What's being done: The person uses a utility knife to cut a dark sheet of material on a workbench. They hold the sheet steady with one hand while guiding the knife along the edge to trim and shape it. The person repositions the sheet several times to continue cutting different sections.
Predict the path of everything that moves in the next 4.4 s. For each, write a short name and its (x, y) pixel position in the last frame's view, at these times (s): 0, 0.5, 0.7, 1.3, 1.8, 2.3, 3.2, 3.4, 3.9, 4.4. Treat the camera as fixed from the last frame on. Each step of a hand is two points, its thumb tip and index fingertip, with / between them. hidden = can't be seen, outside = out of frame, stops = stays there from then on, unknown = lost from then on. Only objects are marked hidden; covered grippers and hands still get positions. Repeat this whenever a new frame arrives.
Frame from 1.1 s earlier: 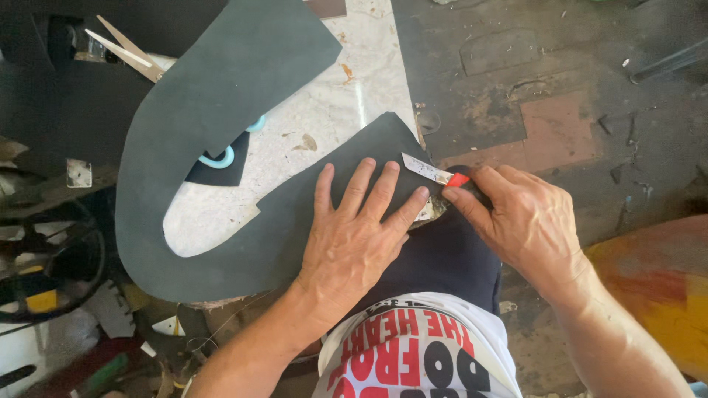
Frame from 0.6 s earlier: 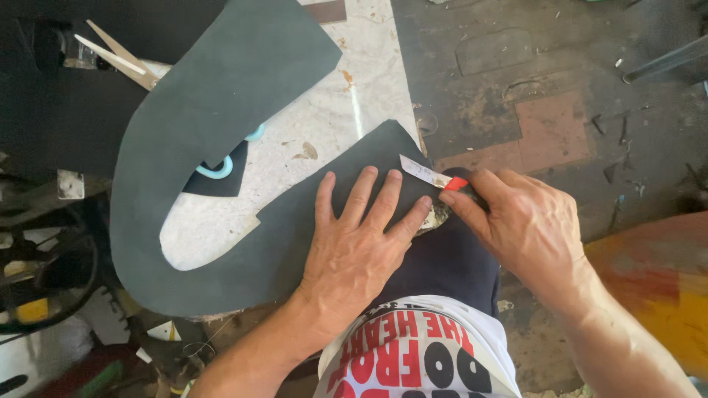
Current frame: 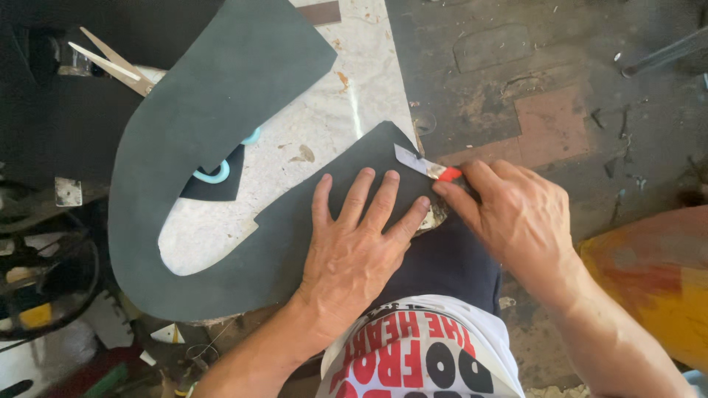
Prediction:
dark U-shaped leather sheet: (193, 119) (192, 119) (190, 116) (191, 120) (184, 118) (178, 113) (175, 120) (179, 121) (181, 173) (179, 214)
red and black utility knife: (447, 174) (446, 171) (442, 168) (439, 152) (465, 157) (462, 177) (460, 149) (462, 145) (488, 178) (462, 210)
left hand: (404, 231)/(423, 202) (404, 231)/(422, 202) (402, 230)/(421, 201) (401, 236)/(421, 202) (392, 200)/(409, 160) (389, 153)/(404, 151) (388, 171)/(408, 148) (390, 197)/(405, 158) (389, 211)/(398, 193) (407, 227)/(399, 194)
right hand: (441, 188)/(479, 194) (438, 181)/(473, 185) (435, 175)/(470, 178) (433, 159)/(475, 169) (425, 189)/(436, 186) (427, 188)/(436, 192) (422, 178)/(427, 170) (423, 174)/(431, 169) (492, 191)/(473, 180) (459, 224)/(476, 206)

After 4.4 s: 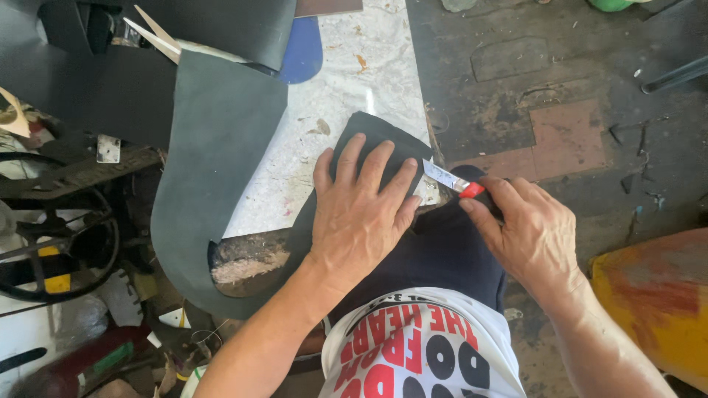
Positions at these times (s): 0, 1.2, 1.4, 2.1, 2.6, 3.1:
dark U-shaped leather sheet: (208, 166) (330, 215) (330, 217) (187, 218) (184, 209) (183, 199)
red and black utility knife: (469, 189) (450, 129) (449, 129) (474, 192) (473, 181) (467, 179)
left hand: (415, 197)/(409, 164) (179, 194)/(168, 137) (210, 185)/(197, 139) (417, 227)/(424, 171) (409, 198)/(423, 169) (411, 194)/(424, 169)
right hand: (466, 202)/(483, 186) (413, 160)/(433, 144) (412, 160)/(431, 145) (471, 200)/(490, 193) (467, 191)/(491, 182) (459, 187)/(488, 184)

